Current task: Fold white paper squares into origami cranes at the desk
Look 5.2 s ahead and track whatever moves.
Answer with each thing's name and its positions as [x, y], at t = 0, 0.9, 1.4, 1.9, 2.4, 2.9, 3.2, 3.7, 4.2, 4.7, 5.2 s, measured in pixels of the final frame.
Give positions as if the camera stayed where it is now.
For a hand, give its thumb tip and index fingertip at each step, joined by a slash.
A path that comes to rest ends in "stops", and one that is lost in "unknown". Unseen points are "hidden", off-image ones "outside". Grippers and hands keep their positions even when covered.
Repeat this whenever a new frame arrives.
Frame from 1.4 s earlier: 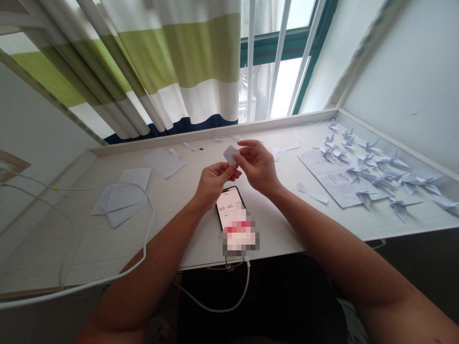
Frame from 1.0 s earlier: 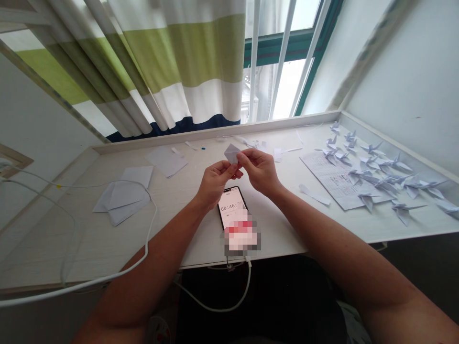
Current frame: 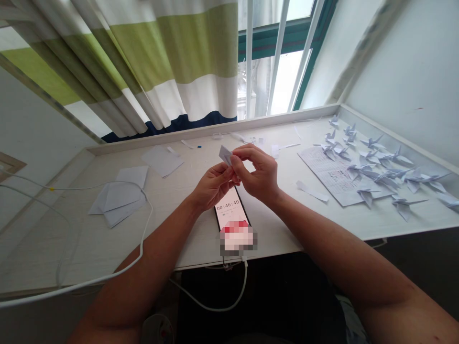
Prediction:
left hand: [235, 167]/[235, 173] [234, 161]/[233, 164] [228, 156]/[226, 159] [227, 155]/[226, 159] [229, 156]/[228, 162] [220, 152]/[219, 161] [225, 155]/[223, 162] [230, 157]/[226, 172] [232, 160]/[226, 173] [237, 164]/[231, 172] [230, 167]/[231, 175]
right hand: [232, 156]/[228, 158] [236, 148]/[237, 158] [233, 150]/[235, 162] [232, 149]/[233, 164] [230, 153]/[232, 163] [218, 164]/[223, 176] [221, 161]/[228, 174] [226, 155]/[230, 176] [227, 155]/[233, 165] [227, 156]/[233, 165] [229, 159]/[225, 151]

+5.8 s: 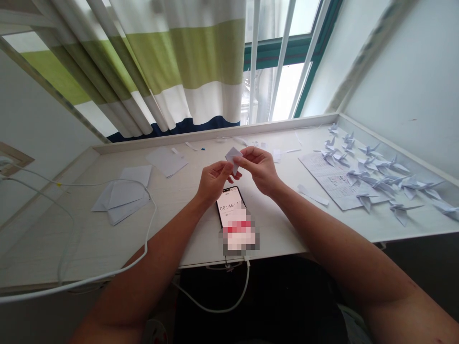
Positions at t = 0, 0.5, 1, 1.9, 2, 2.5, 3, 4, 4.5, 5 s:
folded white origami paper: [233, 157] [230, 159] [234, 162] [231, 163] [229, 164] [227, 163] [226, 161] [229, 160] [229, 161] [224, 163]
left hand: [235, 162]/[238, 170] [237, 162]/[237, 168] [233, 162]/[230, 158] [232, 160]/[227, 162] [232, 162]/[226, 163] [228, 159]/[221, 159] [227, 158]/[219, 154] [227, 161]/[225, 159] [227, 158]/[225, 161] [224, 158]/[221, 156]
right hand: [234, 158]/[238, 160] [235, 155]/[235, 158] [235, 157]/[235, 153] [231, 158]/[233, 158] [230, 159]/[232, 159] [228, 159]/[232, 159] [227, 157]/[232, 158] [229, 156]/[232, 157] [229, 157]/[232, 159] [228, 166]/[224, 158]

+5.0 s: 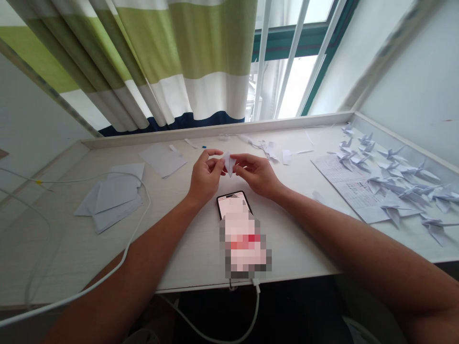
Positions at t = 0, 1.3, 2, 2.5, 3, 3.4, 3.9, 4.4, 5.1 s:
folded white origami paper: [229, 163] [229, 168] [232, 170] [234, 171] [235, 170] [235, 171] [235, 171] [233, 171] [230, 173]
left hand: [229, 158]/[225, 155] [232, 165]/[227, 158] [236, 163]/[230, 162] [235, 164]/[232, 163] [237, 165]/[229, 157] [238, 165]/[230, 157] [238, 164]/[232, 158] [235, 163]/[231, 165] [232, 162]/[232, 165]
right hand: [233, 167]/[229, 158] [232, 173]/[230, 173] [233, 165]/[233, 163] [234, 165]/[239, 162] [234, 165]/[236, 157] [234, 164]/[237, 156] [234, 163]/[235, 165] [233, 163]/[232, 166] [232, 167]/[229, 165]

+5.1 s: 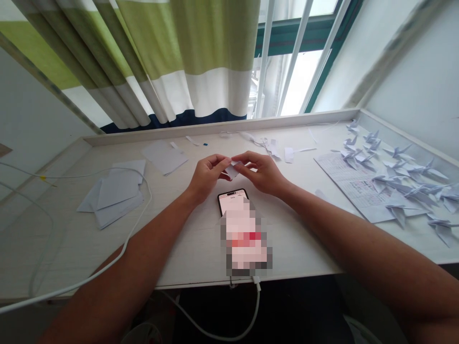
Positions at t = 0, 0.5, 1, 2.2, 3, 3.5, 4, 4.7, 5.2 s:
folded white origami paper: [232, 170] [230, 164] [229, 161] [232, 159] [229, 164] [229, 167] [233, 166] [235, 166] [234, 161]
right hand: [234, 165]/[231, 162] [239, 160]/[238, 158] [237, 170]/[229, 172] [238, 161]/[238, 154] [238, 168]/[235, 171] [235, 169]/[232, 169] [236, 161]/[238, 165] [236, 162]/[237, 168] [234, 164]/[234, 159]

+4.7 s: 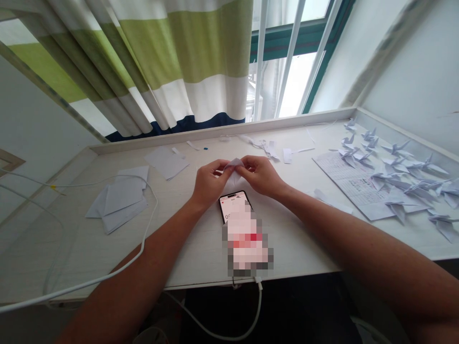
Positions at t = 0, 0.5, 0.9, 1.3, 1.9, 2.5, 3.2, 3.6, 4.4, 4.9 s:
left hand: [236, 165]/[235, 165] [234, 166]/[231, 163] [237, 168]/[232, 163] [239, 166]/[232, 165] [236, 171]/[234, 170] [234, 173]/[234, 169] [230, 178]/[233, 178] [229, 178]/[230, 176] stops
right hand: [235, 165]/[236, 171] [233, 167]/[233, 163] [236, 167]/[231, 165] [238, 167]/[233, 165] [242, 167]/[234, 165] [243, 163]/[237, 161] [246, 172]/[238, 176] [243, 177]/[241, 180] [244, 177]/[240, 179] [245, 178]/[241, 173]

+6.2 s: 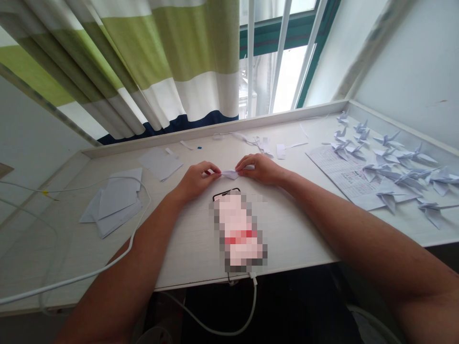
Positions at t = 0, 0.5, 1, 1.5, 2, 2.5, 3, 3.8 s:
left hand: [222, 173]/[220, 174] [220, 174]/[218, 174] [219, 177]/[217, 177] [230, 169]/[227, 172] [225, 172]/[221, 175] [226, 173]/[228, 176] [229, 175]/[228, 173] [228, 176]/[230, 176]

